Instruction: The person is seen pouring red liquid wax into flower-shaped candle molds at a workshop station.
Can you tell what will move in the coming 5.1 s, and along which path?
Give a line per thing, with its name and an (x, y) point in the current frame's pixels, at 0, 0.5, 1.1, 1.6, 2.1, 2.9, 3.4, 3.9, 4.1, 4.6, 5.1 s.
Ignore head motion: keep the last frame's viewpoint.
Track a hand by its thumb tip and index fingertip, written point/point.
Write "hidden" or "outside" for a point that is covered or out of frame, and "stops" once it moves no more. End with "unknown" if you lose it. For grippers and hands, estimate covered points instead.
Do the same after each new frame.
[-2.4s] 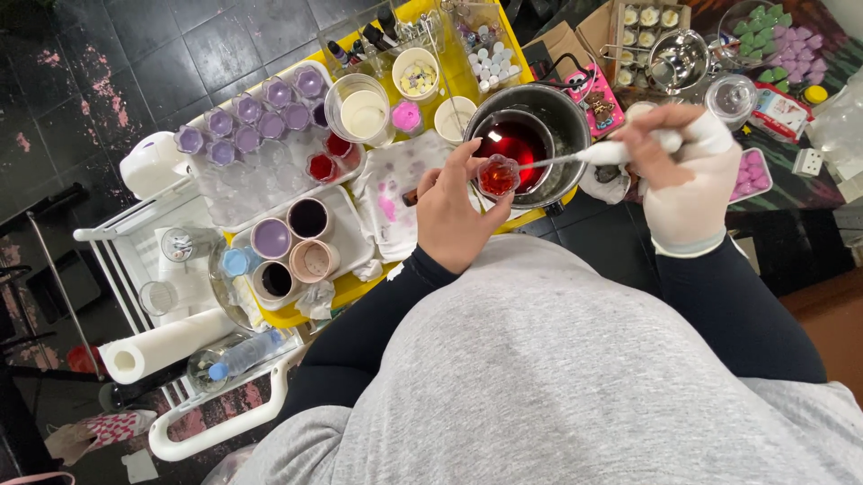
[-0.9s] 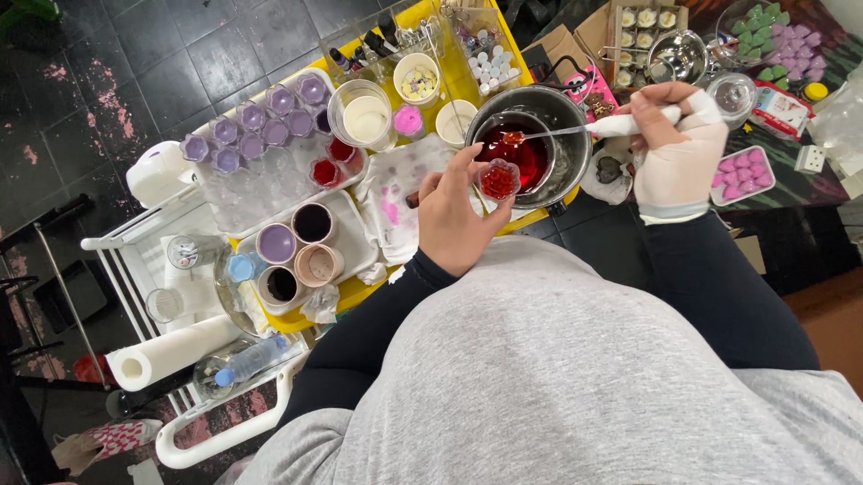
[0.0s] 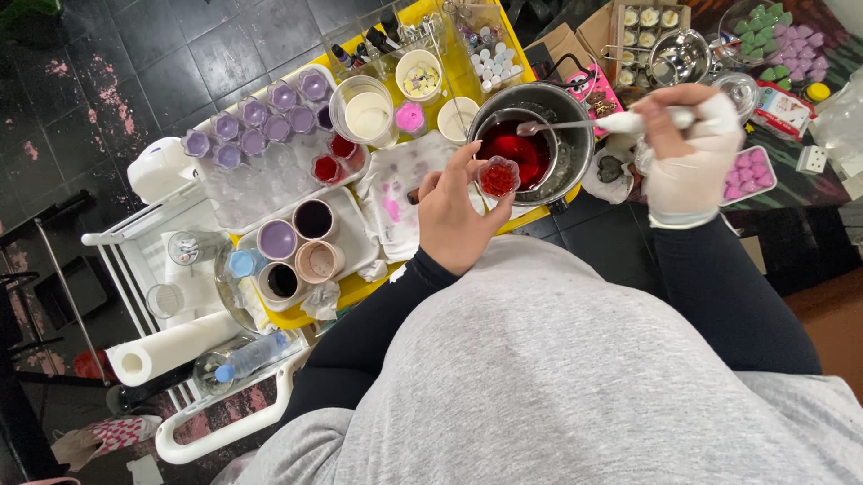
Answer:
white-handled metal spoon: (604, 123) (565, 139) (593, 148) (615, 123) (562, 136) (583, 167) (562, 173) (548, 175) (546, 177) (546, 168) (545, 163)
right hand: (651, 102)/(662, 102) (598, 111)/(605, 104) (639, 122)/(650, 114) (660, 103)/(676, 98) (591, 112)/(597, 105) (619, 158)/(629, 157) (603, 195)/(577, 204) (594, 204)/(559, 210) (596, 206)/(559, 215) (617, 188)/(571, 202) (624, 178)/(562, 189)

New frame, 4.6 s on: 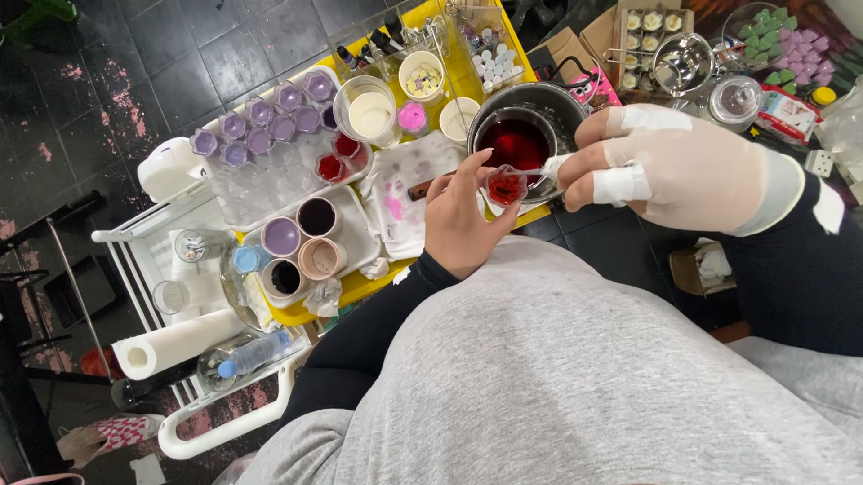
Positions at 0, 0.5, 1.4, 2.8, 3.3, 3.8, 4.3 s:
white-handled metal spoon: (552, 168) (550, 163) (552, 161) (551, 167) (548, 179) (542, 183) (541, 191)
right hand: (622, 189)/(576, 202) (629, 179)/(567, 189) (612, 185)/(567, 181) (596, 196)/(569, 189) (590, 212)/(564, 203) (578, 210)/(556, 201) (547, 226)/(536, 206)

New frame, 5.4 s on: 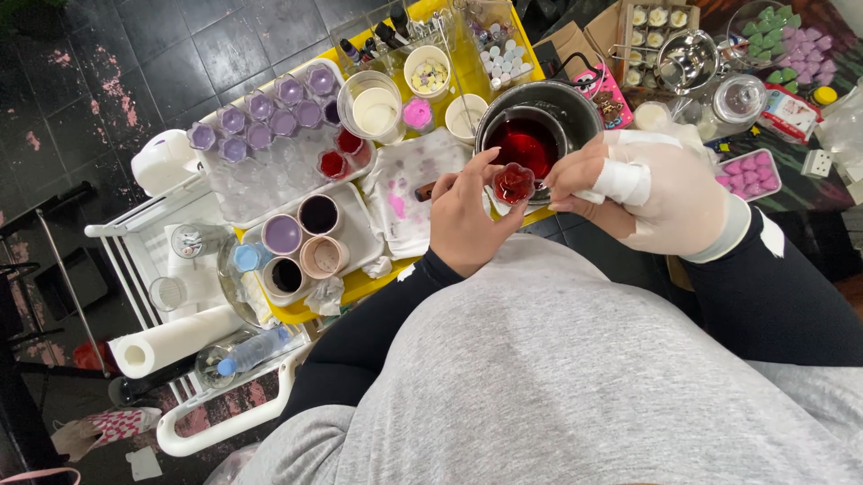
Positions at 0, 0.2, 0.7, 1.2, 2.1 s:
white-handled metal spoon: (556, 187) (564, 191) (573, 185) (554, 195) (566, 186)
right hand: (562, 205)/(562, 196) (561, 212)/(563, 201) (549, 197)/(563, 183) (532, 205)/(543, 189) (581, 194)/(579, 189)

